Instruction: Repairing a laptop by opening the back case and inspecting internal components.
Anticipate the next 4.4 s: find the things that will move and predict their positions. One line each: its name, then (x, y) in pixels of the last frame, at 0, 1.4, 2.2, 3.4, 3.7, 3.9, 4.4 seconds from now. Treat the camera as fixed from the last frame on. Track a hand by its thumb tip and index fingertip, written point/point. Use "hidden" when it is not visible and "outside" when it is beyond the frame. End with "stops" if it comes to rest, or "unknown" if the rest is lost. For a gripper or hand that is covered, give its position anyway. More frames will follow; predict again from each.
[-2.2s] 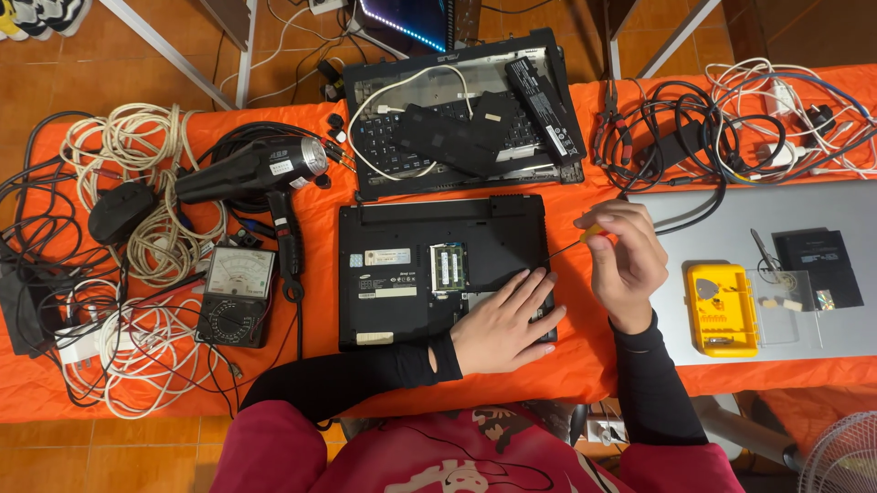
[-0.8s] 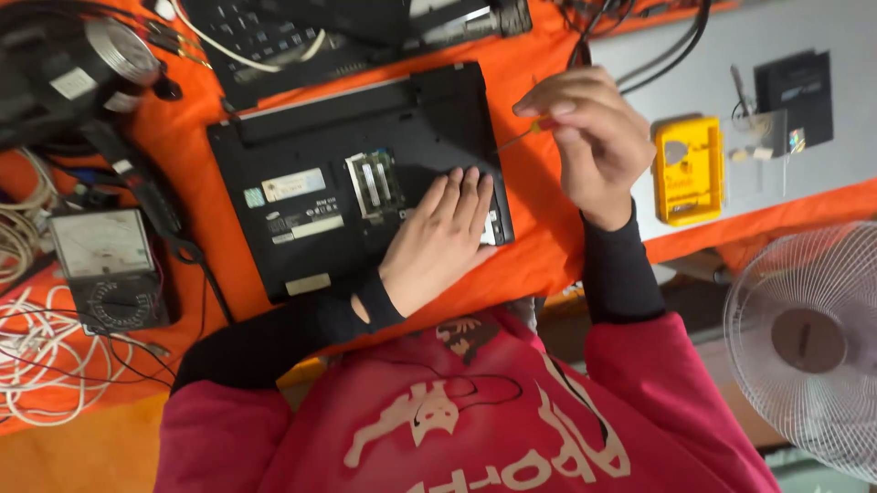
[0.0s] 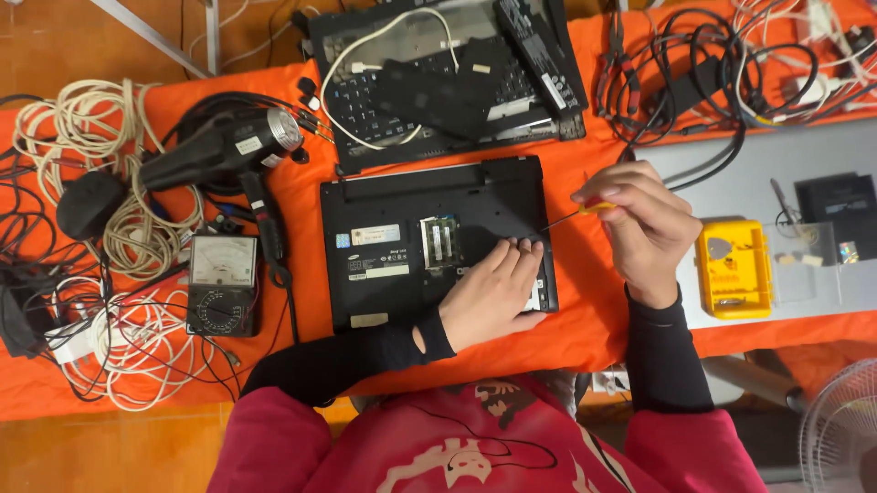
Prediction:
yellow and red handled screwdriver: (589, 210) (701, 149) outside (671, 114) (674, 163) (661, 170) (651, 172)
left hand: (543, 311)/(531, 241) (560, 314)/(533, 251) (548, 288)/(526, 237) (559, 302)/(541, 232) (556, 302)/(539, 233) (559, 305)/(541, 239) (560, 308)/(543, 243)
right hand: (596, 206)/(599, 192) (696, 156)/(700, 131) outside (703, 93)/(697, 79) (710, 149)/(697, 142) (692, 161)/(683, 149) (670, 160)/(665, 150)

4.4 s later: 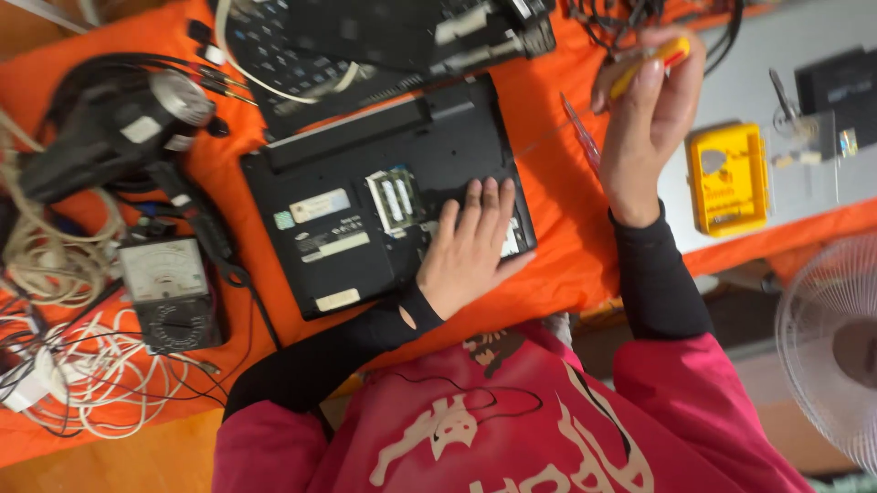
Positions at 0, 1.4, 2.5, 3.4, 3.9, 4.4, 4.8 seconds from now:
right hand: (648, 65)/(642, 50) (637, 81)/(671, 31) (641, 72)/(680, 20) (631, 77)/(681, 30) (651, 73)/(700, 12) (640, 77)/(680, 26) (638, 73)/(672, 38)

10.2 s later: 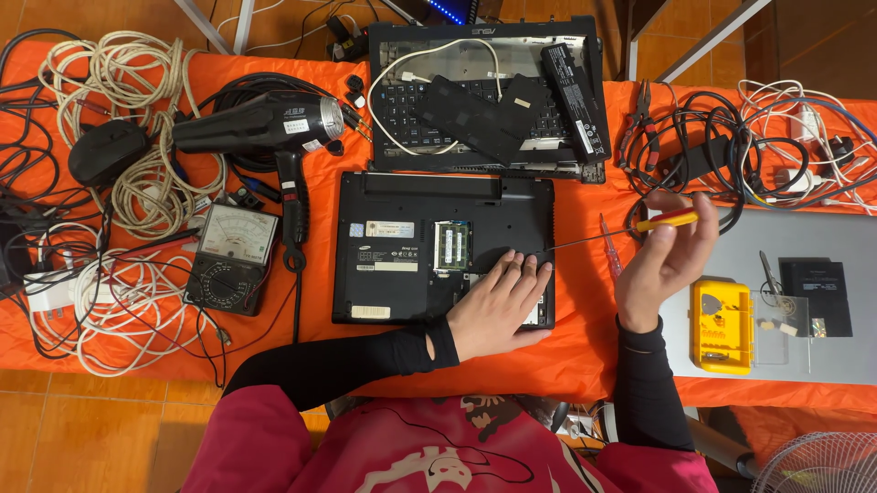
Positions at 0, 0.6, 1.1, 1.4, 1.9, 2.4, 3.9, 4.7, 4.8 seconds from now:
right hand: (665, 225)/(699, 199) (672, 222)/(701, 196) (668, 221)/(699, 199) (661, 225)/(697, 203) (664, 231)/(696, 210) (656, 229)/(689, 205) (662, 230)/(689, 204) (655, 233)/(681, 215) (658, 230)/(687, 210)

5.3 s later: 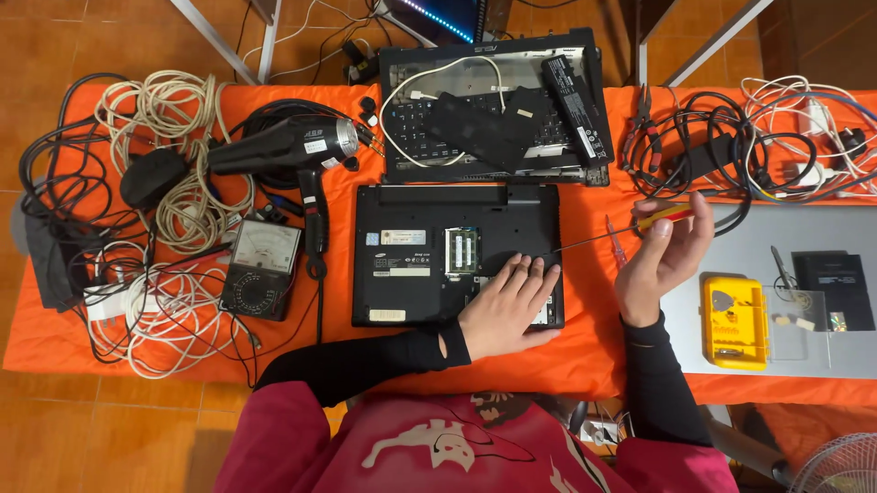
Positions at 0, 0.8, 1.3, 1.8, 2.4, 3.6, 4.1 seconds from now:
yellow and red handled screwdriver: (647, 222) (632, 228) (627, 222) stops
right hand: (661, 222)/(692, 197) (646, 227)/(676, 203) (647, 220)/(682, 188) (644, 222)/(677, 193) (639, 223)/(669, 201) (641, 218)/(671, 191) (643, 220)/(677, 192)

